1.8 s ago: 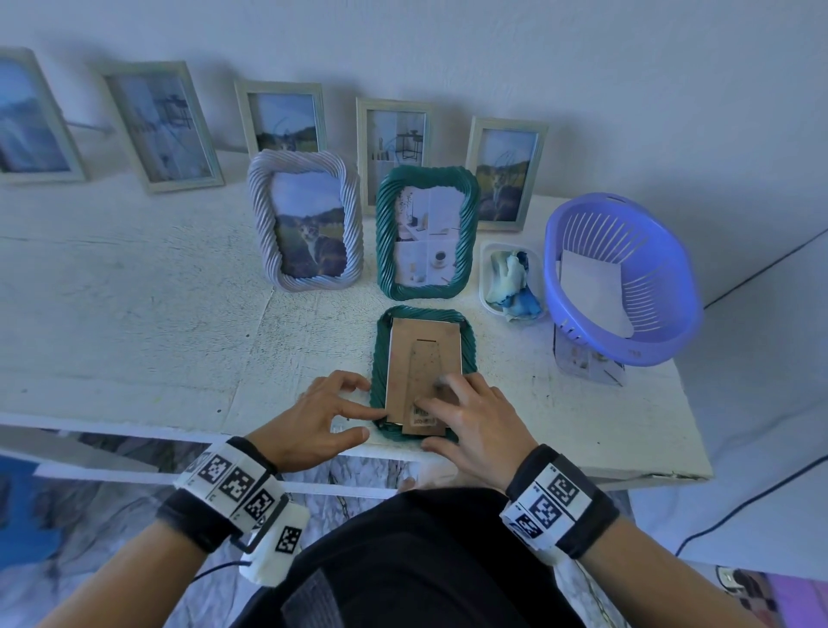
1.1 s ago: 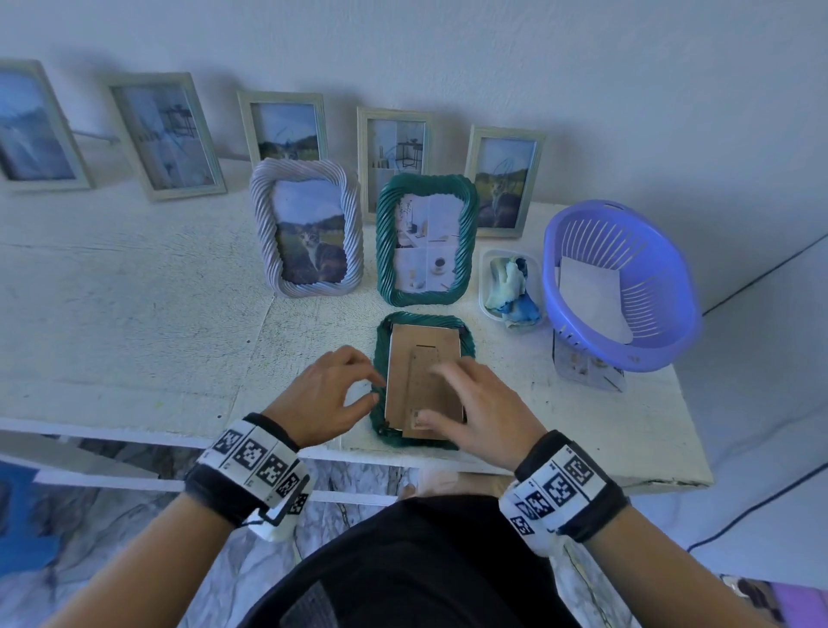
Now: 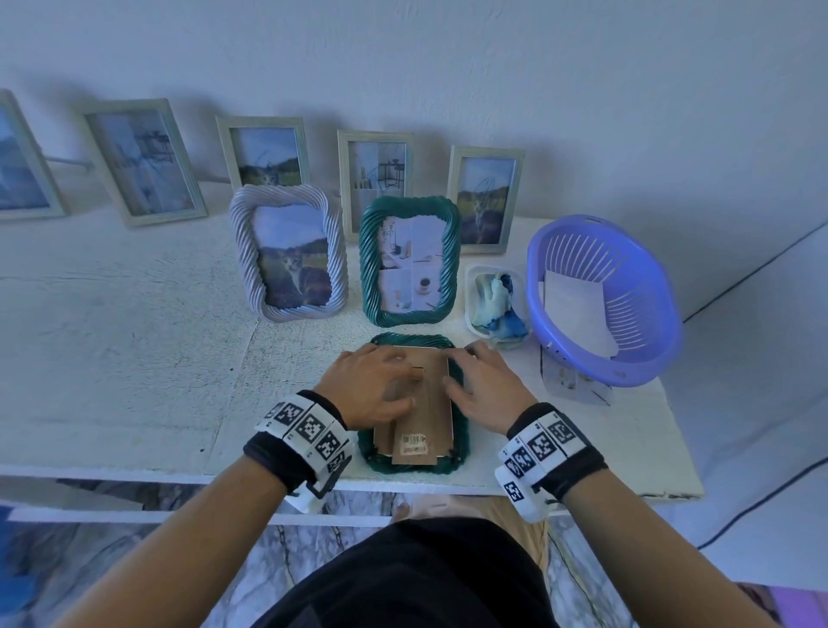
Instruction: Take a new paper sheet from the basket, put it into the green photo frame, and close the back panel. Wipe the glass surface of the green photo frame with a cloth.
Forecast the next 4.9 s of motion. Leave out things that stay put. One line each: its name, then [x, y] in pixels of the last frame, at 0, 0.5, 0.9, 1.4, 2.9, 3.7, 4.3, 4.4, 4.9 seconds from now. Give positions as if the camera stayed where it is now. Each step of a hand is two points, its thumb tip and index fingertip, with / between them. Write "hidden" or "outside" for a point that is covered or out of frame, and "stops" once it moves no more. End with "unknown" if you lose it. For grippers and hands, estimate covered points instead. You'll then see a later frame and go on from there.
green rope-pattern photo frame: [414, 403] [413, 404] [413, 404] [413, 404] [473, 389] [418, 398] stops
blue-green cloth: [497, 307] [497, 307] [497, 307] [497, 307] [497, 307] [494, 288] [489, 286] [485, 297] [425, 351]
left hand: [417, 400]/[421, 374] [382, 370]/[371, 341] [374, 361]/[379, 354] [380, 374]/[372, 351] [412, 391]/[415, 358] [378, 404]/[377, 361] [380, 407]/[378, 362] [386, 405]/[379, 359] [387, 429]/[390, 351]
right hand: [445, 379]/[443, 353] [423, 406]/[425, 367] [423, 407]/[424, 366] [424, 407]/[424, 367] [503, 379]/[500, 385] [469, 315]/[480, 284] [487, 311]/[488, 289] [486, 320]/[484, 295] [434, 381]/[428, 364]

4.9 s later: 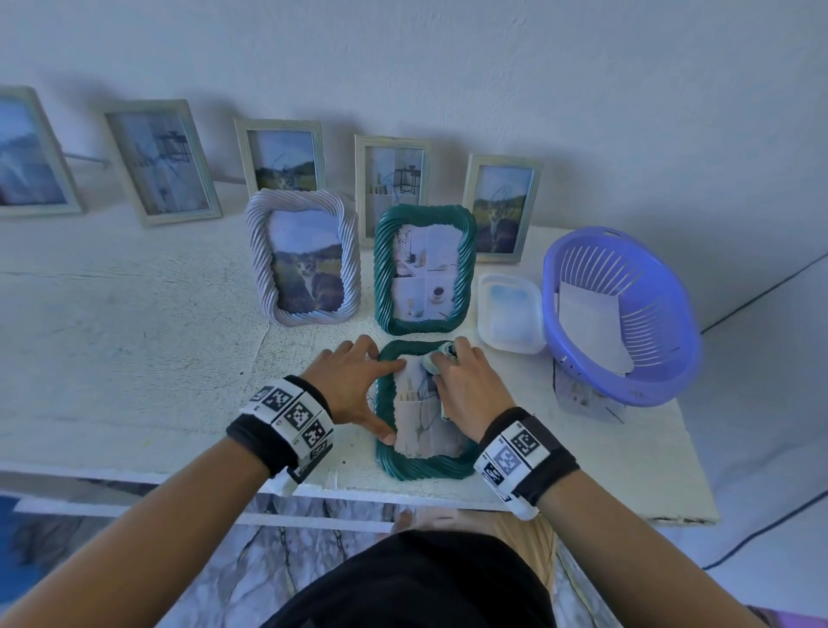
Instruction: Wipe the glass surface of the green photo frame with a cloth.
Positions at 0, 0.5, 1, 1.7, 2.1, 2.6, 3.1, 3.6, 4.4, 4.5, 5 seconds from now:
blue-green cloth: [437, 361] [431, 363] [431, 361] [417, 387] [427, 400] [438, 412] [434, 421] [425, 414] [438, 385] [434, 393] [437, 366]
right hand: [446, 392]/[439, 374] [448, 395]/[435, 388] [447, 378]/[434, 375] [433, 392]/[419, 394] [444, 402]/[435, 410] [460, 436]/[454, 441] [446, 420]/[432, 423] [440, 441]/[432, 437] [469, 410]/[457, 405] [452, 417]/[444, 415] [455, 372]/[443, 374]

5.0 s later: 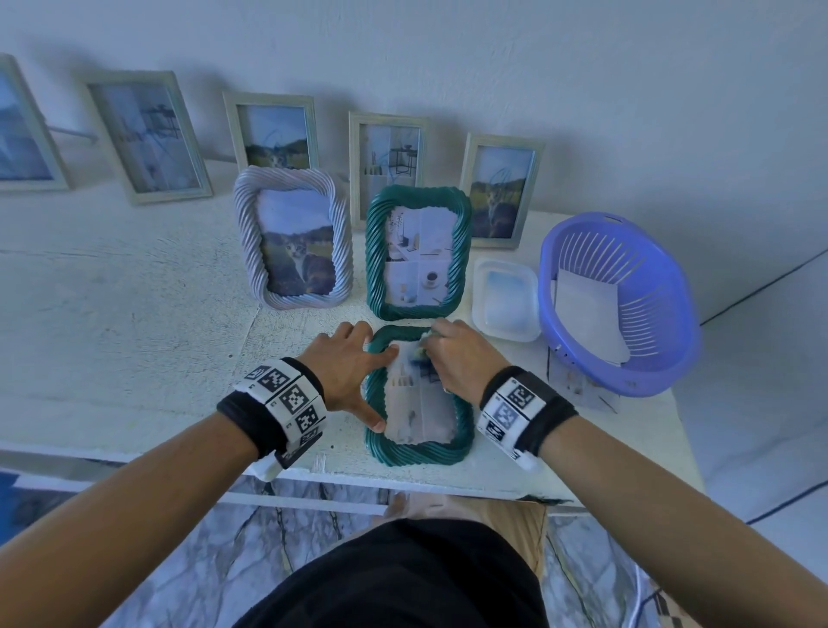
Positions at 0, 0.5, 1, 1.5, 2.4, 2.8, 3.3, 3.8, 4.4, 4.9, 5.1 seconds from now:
green rope-pattern photo frame: [419, 394] [418, 394] [418, 394] [416, 394] [420, 393] [417, 394] [421, 377] [402, 359] [393, 358] [427, 355] [420, 364]
blue-green cloth: [426, 352] [398, 358] [400, 423] [429, 407] [488, 355] [514, 381] stops
left hand: [385, 428]/[394, 347] [385, 430]/[387, 346] [384, 429]/[390, 342] [382, 429]/[389, 345] [385, 428]/[397, 335] [391, 383]/[377, 341] [425, 358]/[389, 331] [422, 339]/[400, 311] [417, 346]/[389, 298] [414, 342]/[368, 287] [337, 299]/[381, 324]
right hand: [446, 359]/[435, 361] [409, 353]/[405, 357] [408, 414]/[396, 421] [457, 419]/[447, 425] [493, 356]/[488, 341] [458, 402]/[462, 374] [451, 365]/[444, 350] [414, 379]/[425, 348] [454, 368]/[452, 364] [493, 311]/[448, 310] [488, 309]/[449, 312]

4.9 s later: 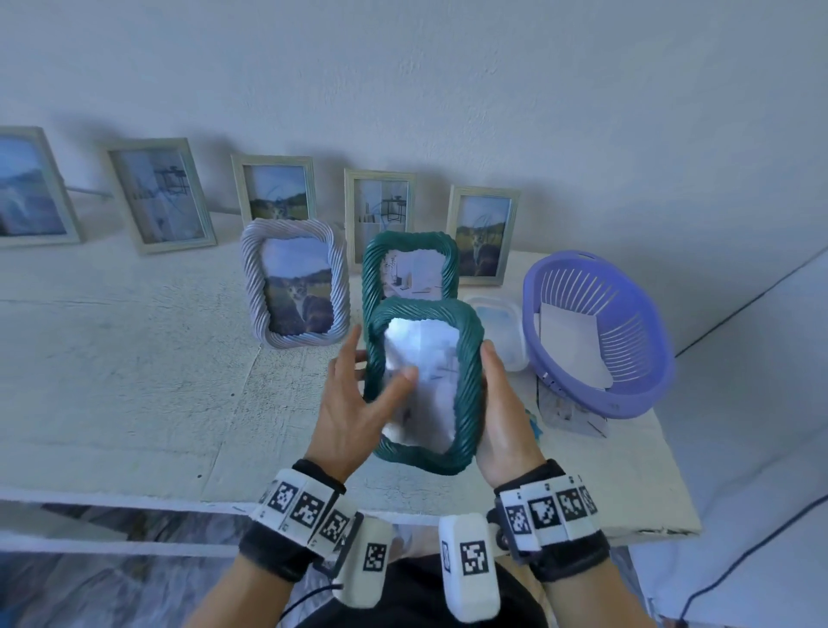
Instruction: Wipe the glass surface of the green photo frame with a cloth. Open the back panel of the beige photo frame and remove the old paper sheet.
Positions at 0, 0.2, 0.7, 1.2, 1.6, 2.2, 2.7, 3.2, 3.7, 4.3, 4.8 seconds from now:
green rope-pattern photo frame: [423, 385] [416, 394] [254, 371] [144, 270] [153, 283] stops
beige photo frame: [481, 236] [481, 236] [481, 236] [481, 236] [481, 236] [481, 236] [478, 235] [476, 244] [503, 200] [448, 397] [435, 429]
left hand: [411, 370]/[367, 323] [339, 334]/[379, 357] [169, 318]/[225, 319] [46, 221]/[110, 243] [58, 238]/[113, 266] [181, 266]/[199, 285] [450, 170]/[448, 181] [465, 187]/[466, 194] [509, 121]/[533, 90] [486, 373]/[427, 308] [476, 388]/[437, 345]
right hand: [481, 340]/[441, 342] [477, 339]/[442, 343] [319, 324]/[319, 333] [202, 261]/[191, 257] [205, 277]/[195, 265] [350, 281]/[332, 277] [512, 189]/[509, 179] [506, 228]/[508, 226] [576, 166]/[577, 142] [512, 348]/[496, 332] [493, 367]/[467, 367]

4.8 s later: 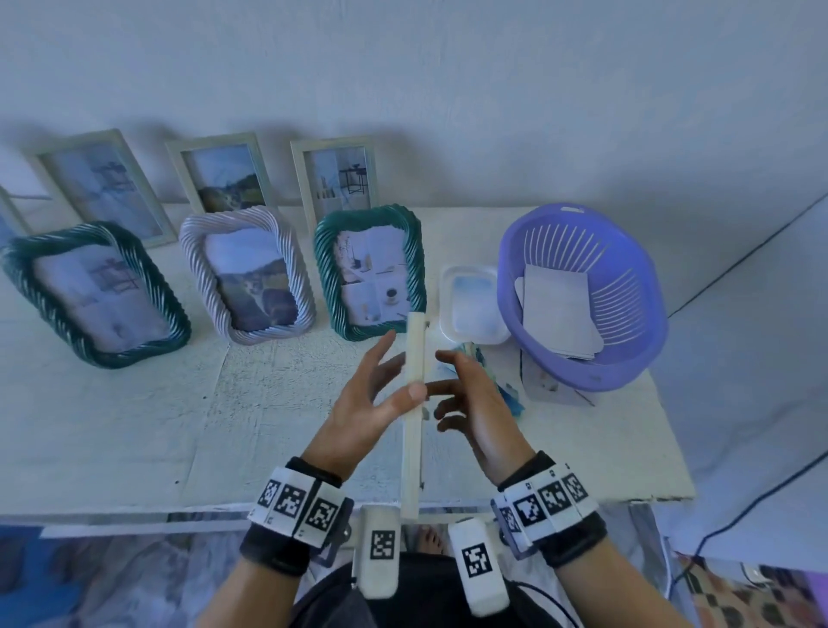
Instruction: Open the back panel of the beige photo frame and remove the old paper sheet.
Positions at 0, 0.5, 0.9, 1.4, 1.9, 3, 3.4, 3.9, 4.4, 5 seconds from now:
beige photo frame: [414, 414] [397, 420] [396, 418] [396, 416] [399, 415] [399, 417] [399, 421] [400, 419] [394, 419] [389, 418]
left hand: [427, 388]/[398, 334] [351, 397]/[350, 393] [365, 416]/[348, 389] [359, 405]/[346, 398] [360, 400]/[349, 394] [364, 404]/[352, 394] [363, 411]/[352, 394] [363, 409]/[352, 393] [357, 409]/[346, 392] [346, 412]/[341, 391]
right hand: [458, 354]/[433, 354] [444, 412]/[430, 391] [425, 416]/[427, 419] [435, 418]/[429, 397] [398, 355]/[412, 347] [414, 353]/[416, 355] [403, 477]/[428, 482] [404, 493]/[411, 483] [393, 489]/[394, 461] [382, 448]/[390, 431]

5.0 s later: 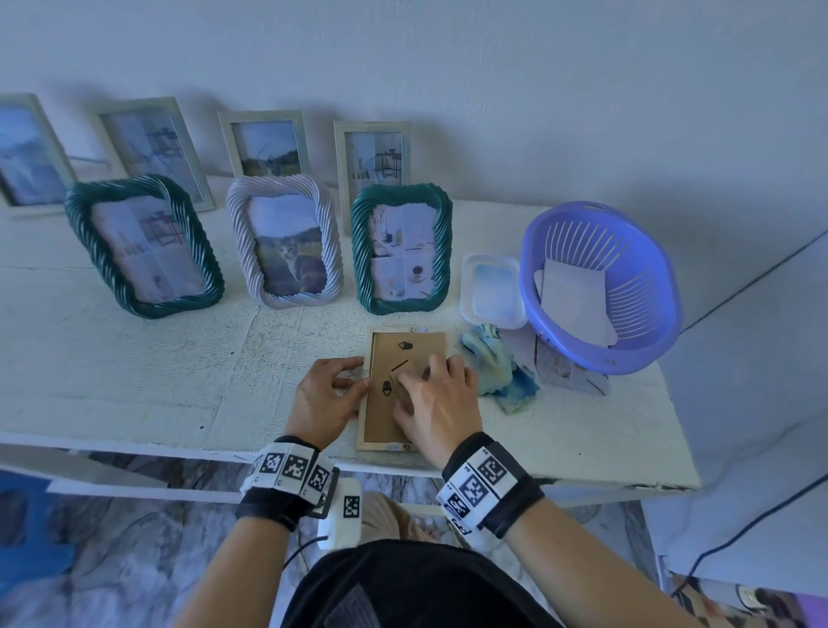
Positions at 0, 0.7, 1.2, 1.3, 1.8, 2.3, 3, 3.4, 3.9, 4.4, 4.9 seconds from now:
blue-green cloth: [497, 366] [497, 366] [497, 366] [497, 366] [466, 314] [478, 264] [484, 269] [488, 298] stops
brown back panel with stand: [405, 387] [483, 429] [480, 435] [476, 426] [478, 414] [478, 414] [478, 414] [478, 414] [475, 389] stops
left hand: [366, 378]/[362, 359] [352, 375]/[348, 356] [347, 376]/[345, 356] [347, 377]/[345, 357] [349, 377]/[346, 357] stops
right hand: [399, 413]/[407, 398] [488, 449]/[477, 421] [482, 460]/[478, 432] [481, 447]/[477, 419] [471, 333]/[477, 299] [482, 300]/[469, 270] [488, 304]/[483, 272] [481, 357]/[484, 342] [474, 422]/[478, 395] [352, 426]/[386, 345] [353, 429]/[394, 343]

